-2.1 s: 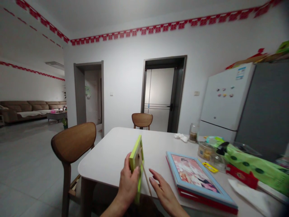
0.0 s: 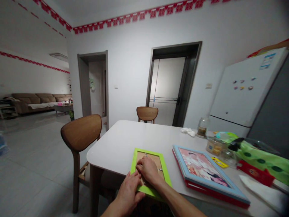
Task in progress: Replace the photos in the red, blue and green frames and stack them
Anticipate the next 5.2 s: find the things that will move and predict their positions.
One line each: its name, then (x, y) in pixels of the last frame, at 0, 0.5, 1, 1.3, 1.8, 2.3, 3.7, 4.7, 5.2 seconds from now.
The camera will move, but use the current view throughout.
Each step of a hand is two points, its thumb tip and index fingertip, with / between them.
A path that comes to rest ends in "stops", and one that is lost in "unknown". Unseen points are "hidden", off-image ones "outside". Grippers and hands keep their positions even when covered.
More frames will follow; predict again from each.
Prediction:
green picture frame: (150, 173) (151, 175) (150, 175) (151, 175) (151, 176) (153, 176) (155, 172) (156, 176) (157, 175)
brown backing board with stand: (153, 166) (153, 166) (153, 166) (153, 166) (150, 174) (150, 166) (115, 164) stops
photo of girl in dress with beige backing paper: hidden hidden hidden hidden hidden hidden (152, 163) (133, 165) (136, 167)
left hand: (142, 193)/(144, 177) (142, 198)/(143, 179) (142, 197)/(143, 178) (142, 197)/(143, 179) (143, 196)/(143, 178) (144, 187)/(142, 171) (155, 184)/(151, 170) (131, 171)/(131, 177) unknown
right hand: (139, 164)/(138, 166) (147, 157)/(147, 157) (148, 157)/(145, 155) (157, 165)/(154, 161) (159, 168)/(156, 168) (157, 170)/(154, 163) (168, 170)/(168, 159) (170, 181)/(168, 175) (161, 176)/(157, 163)

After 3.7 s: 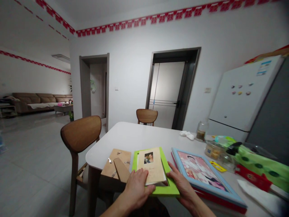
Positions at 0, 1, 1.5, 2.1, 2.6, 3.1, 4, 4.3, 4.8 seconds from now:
green picture frame: (154, 174) (154, 178) (156, 175) (156, 175) (156, 175) (156, 175) (156, 175) (156, 175) (152, 180)
photo of girl in dress with beige backing paper: (151, 166) (132, 167) (136, 169) (141, 172) (140, 171) (141, 172) (141, 167) (151, 176) (151, 172)
left hand: (153, 187)/(150, 172) (130, 173)/(130, 179) unknown
right hand: (167, 173)/(167, 162) (169, 184)/(167, 178) (160, 179)/(156, 166) (152, 184)/(148, 176) (148, 184)/(147, 177) unknown

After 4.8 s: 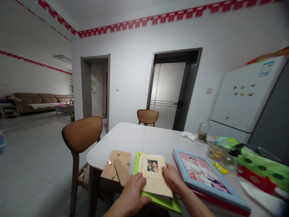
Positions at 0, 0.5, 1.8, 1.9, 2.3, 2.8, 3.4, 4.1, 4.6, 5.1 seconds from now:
green picture frame: (154, 182) (156, 182) (155, 175) (155, 175) (155, 175) (155, 175) (151, 172) (151, 171) (152, 177) (150, 174)
brown backing board with stand: (116, 167) (116, 167) (116, 167) (116, 167) (117, 166) (140, 167) (153, 170) (152, 170) (145, 174) (145, 174)
photo of girl in dress with beige backing paper: (154, 174) (154, 174) (152, 172) (152, 172) (154, 168) (154, 168) hidden hidden hidden hidden
left hand: (149, 202)/(146, 181) (152, 207)/(148, 186) (142, 193)/(146, 184) (140, 198)/(144, 185) (107, 180)/(112, 168) (134, 181)/(137, 174) (149, 195)/(147, 187) (147, 194)/(146, 183) (145, 198)/(144, 182) (144, 199)/(144, 181)
right hand: (162, 170)/(156, 163) (161, 169)/(159, 168) (160, 176)/(158, 170) (158, 177)/(157, 171) (121, 181)/(123, 172) (152, 181)/(146, 174) (162, 185)/(156, 178) (155, 196)/(150, 184) (158, 172)/(159, 177) (144, 173)/(141, 170)

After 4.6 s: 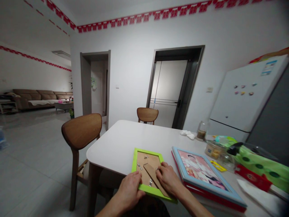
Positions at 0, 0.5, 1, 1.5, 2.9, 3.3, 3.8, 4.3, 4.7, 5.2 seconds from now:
green picture frame: (151, 173) (149, 171) (149, 175) (148, 176) (198, 152) (210, 168) (186, 158) (154, 136) (153, 135) (152, 135)
blue picture frame: (203, 172) (203, 172) (203, 172) (203, 172) (203, 172) (203, 172) (187, 174) (154, 147) (153, 146) (153, 145)
red picture frame: (212, 198) (212, 198) (212, 198) (212, 198) (212, 198) (212, 198) (191, 179) (155, 149) (153, 147) (153, 146)
photo of girl in dress with beige backing paper: hidden hidden hidden hidden (237, 153) (227, 168) (192, 155) (157, 130) (156, 127) (152, 126)
left hand: (143, 193)/(143, 178) (143, 195)/(143, 177) (142, 197)/(143, 182) (141, 205)/(142, 186) (193, 160)/(182, 153) (192, 176)/(190, 173) (174, 173)/(174, 162) (144, 147)/(145, 141) (141, 147)/(141, 139) (141, 146)/(142, 138)
right hand: (157, 169)/(157, 173) (143, 169)/(140, 167) (145, 163)/(141, 160) (146, 157)/(147, 159) (209, 162)/(203, 154) (227, 173)/(220, 166) (206, 169)/(200, 166) (166, 142)/(165, 143) stops

